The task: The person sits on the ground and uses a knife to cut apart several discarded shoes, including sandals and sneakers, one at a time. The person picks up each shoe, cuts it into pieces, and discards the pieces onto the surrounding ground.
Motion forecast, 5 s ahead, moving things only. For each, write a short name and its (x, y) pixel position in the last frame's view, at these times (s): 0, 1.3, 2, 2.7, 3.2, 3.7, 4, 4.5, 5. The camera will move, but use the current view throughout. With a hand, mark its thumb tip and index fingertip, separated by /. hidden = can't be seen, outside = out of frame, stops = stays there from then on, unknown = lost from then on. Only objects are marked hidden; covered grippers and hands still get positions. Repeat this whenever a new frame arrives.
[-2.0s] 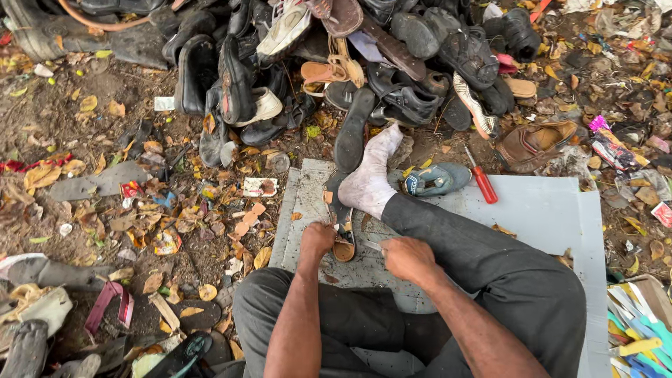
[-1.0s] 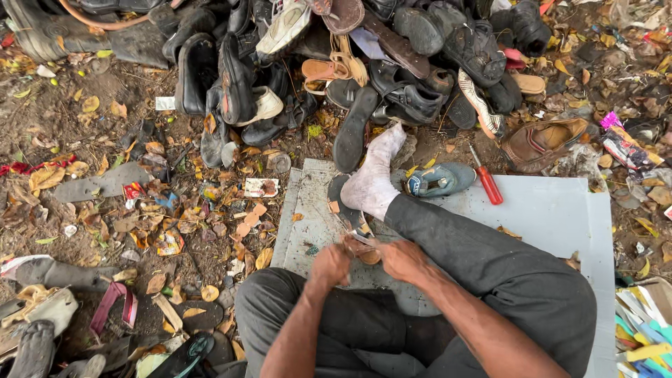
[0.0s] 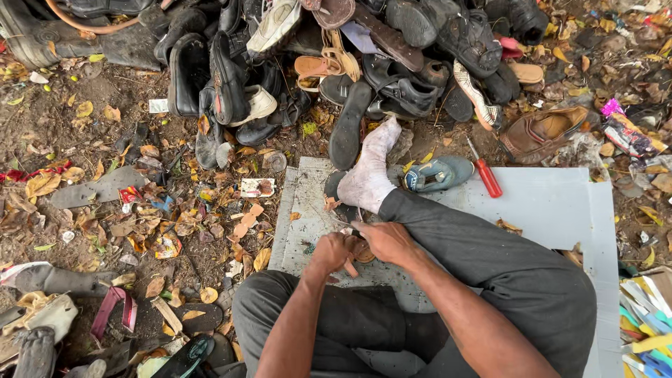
knife with steel blade: (360, 219) (347, 237) (367, 244) (387, 257) (412, 256) (381, 246) (371, 251) (371, 248) (376, 231)
sandal with tan insole and dark sole: (349, 216) (351, 219) (348, 224) (340, 235) (350, 219) (284, 271) hidden hidden hidden
black strapped sandal: (272, 121) (272, 121) (272, 121) (272, 121) (272, 121) (272, 121) (272, 121) (272, 106) (299, 213)
left hand: (351, 243)/(348, 245) (354, 253)/(346, 245) (371, 294)/(368, 273) (207, 372)/(212, 368) (369, 243)/(336, 234) (254, 312)/(242, 301) outside (272, 109)/(271, 118) (264, 206)/(281, 185)
right hand: (364, 234)/(353, 223) (366, 243)/(354, 235) (385, 252)/(376, 241) (398, 266)/(394, 252) (422, 273)/(418, 255) (396, 265)/(392, 247) (386, 267)/(382, 250) (385, 260)/(380, 250) (390, 250)/(386, 233)

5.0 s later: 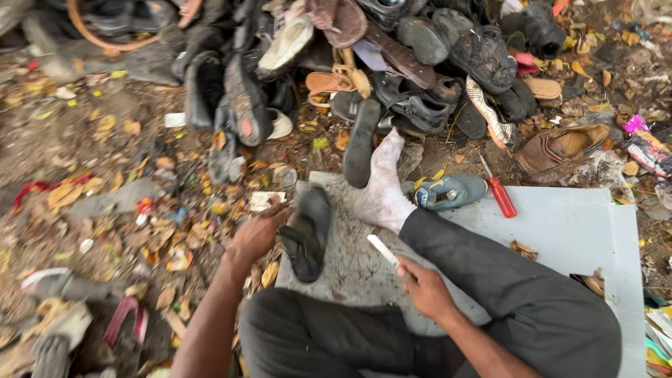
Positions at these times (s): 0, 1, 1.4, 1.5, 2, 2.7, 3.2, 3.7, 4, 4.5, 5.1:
knife with steel blade: (385, 253) (392, 292) (395, 270) (383, 255) (372, 247) (381, 263) (381, 260) (377, 270) (379, 288) (375, 304) (408, 294)
black strapped sandal: (308, 234) (355, 247) (352, 250) (351, 247) (352, 251) (354, 251) (353, 247) (360, 245) (364, 248) (371, 248) (372, 256)
left hand: (273, 227)/(289, 206) (367, 256)/(363, 246) (368, 262)/(366, 247) (368, 261)/(367, 247) (367, 261)/(367, 250) (366, 257)/(367, 255) (367, 254)/(365, 253) (370, 254)/(368, 251) (374, 254)/(371, 251) (377, 255)/(375, 252) (371, 275)/(355, 250)
right hand: (399, 273)/(396, 256) (407, 314)/(404, 291) (408, 288)/(408, 279) (397, 274)/(397, 268) (388, 269)/(387, 262) (397, 279)/(394, 272) (382, 267)/(385, 269) (378, 277)/(376, 284) (380, 287)/(378, 294) (372, 310)/(370, 317) (412, 312)/(405, 315)

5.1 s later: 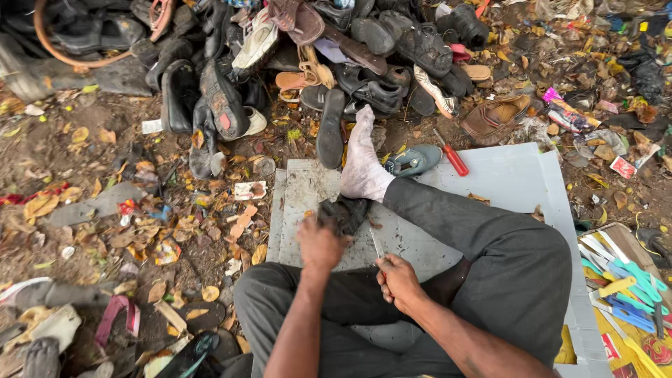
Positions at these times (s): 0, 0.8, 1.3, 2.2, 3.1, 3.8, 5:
knife with steel blade: (377, 246) (390, 237) (383, 239) (374, 236) (373, 256) (380, 243) (366, 224)
black strapped sandal: (342, 215) (342, 216) (341, 213) (352, 204) (363, 215) (378, 208) (337, 226)
left hand: (344, 235)/(328, 217) (339, 251)/(346, 243) (348, 233)/(343, 234) (367, 218)/(359, 224) (373, 214)/(368, 227) (372, 197)/(373, 199) (358, 220)/(351, 222)
right hand: (382, 259)/(377, 264) (388, 253)/(386, 260) (387, 253)/(382, 257) (377, 243)/(378, 242) (378, 265)/(380, 264) (374, 250)/(379, 249) (369, 230)/(369, 228)

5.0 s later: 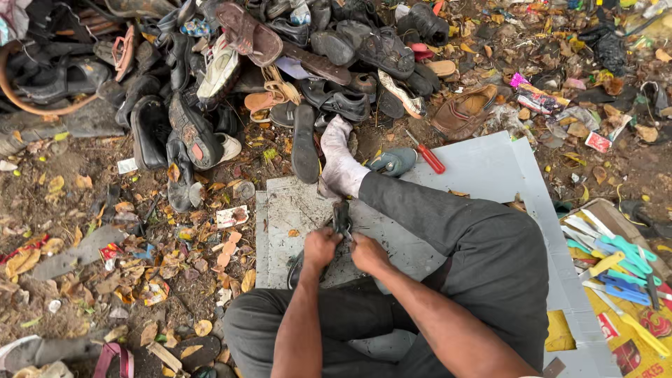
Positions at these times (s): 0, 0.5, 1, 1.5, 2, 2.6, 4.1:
knife with steel blade: (350, 237) (346, 258) (339, 249) (332, 241) (350, 250) (339, 247) (323, 236)
left hand: (341, 235)/(334, 237) (328, 231)/(327, 235) (322, 220)/(320, 227) (310, 224)/(308, 230) (341, 249)/(322, 247) (331, 247)/(327, 246) (312, 243)/(309, 249)
right hand: (354, 243)/(354, 241) (349, 264)/(350, 264) (341, 239)/(339, 232) (344, 255)/(344, 250) (361, 265)/(362, 263) (346, 251)/(347, 250) (333, 238)/(338, 239)

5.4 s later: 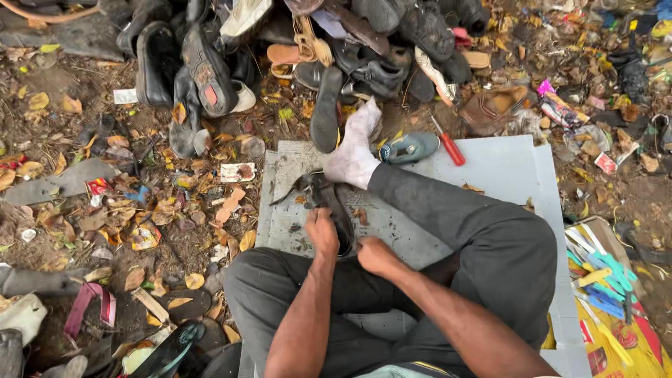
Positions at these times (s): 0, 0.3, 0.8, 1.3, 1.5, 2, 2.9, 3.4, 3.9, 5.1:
knife with steel blade: (356, 246) (359, 256) (356, 248) (355, 254) (359, 233) (347, 211) (331, 205) (323, 202) (338, 222) (369, 246)
black strapped sandal: (333, 215) (333, 208) (338, 207) (332, 205) (338, 197) (336, 201) (338, 198) (328, 199) (331, 195) (329, 204)
black sandal upper with straps: hidden hidden hidden hidden (296, 196) (294, 202) (292, 203) (290, 202) (288, 207) (284, 223)
left hand: (326, 208)/(327, 213) (324, 208)/(328, 210) (320, 210)/(323, 202) (329, 215)/(317, 216) (327, 209)/(318, 206) (320, 217)/(314, 221) (320, 217)/(315, 216) (314, 218)/(309, 223) (311, 222)/(306, 227) (304, 234)/(296, 237)
right hand: (361, 245)/(362, 246) (363, 262)/(367, 269) (352, 252)/(352, 260) (356, 255)/(353, 258) (366, 247)/(363, 251) (352, 229)/(358, 225) (324, 163)/(324, 163) (336, 205)/(335, 205) (356, 230)/(354, 230) (376, 254)/(370, 248)

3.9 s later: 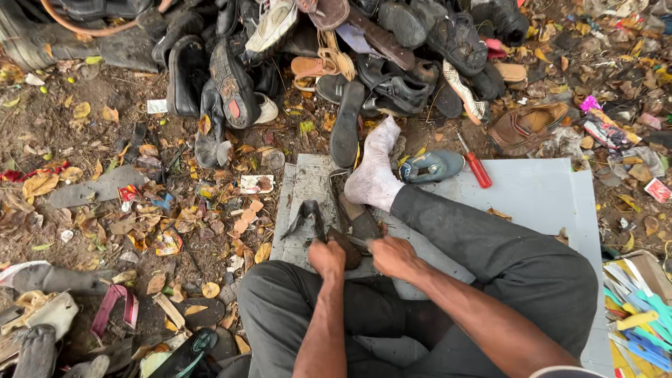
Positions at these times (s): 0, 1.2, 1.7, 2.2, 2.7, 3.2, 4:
knife with steel blade: (359, 242) (389, 270) (359, 238) (361, 240) (384, 242) (382, 227) (390, 218)
black strapped sandal: (354, 212) (351, 222) (351, 209) (351, 209) (349, 205) (349, 205) (288, 247)
black sandal upper with straps: (311, 223) (305, 238) (310, 217) (315, 225) (294, 223) hidden hidden
left hand: (332, 239)/(327, 244) (325, 250)/(317, 253) (335, 230)/(323, 231) (328, 242)/(316, 244) (319, 233)/(306, 230) (206, 285)/(196, 266) (242, 270)/(255, 277)
right hand: (377, 252)/(376, 251) (396, 279)/(390, 272) (371, 246)/(367, 238) (378, 251)/(367, 242) (398, 253)/(393, 246) (395, 238)/(392, 232) (404, 232)/(401, 222)

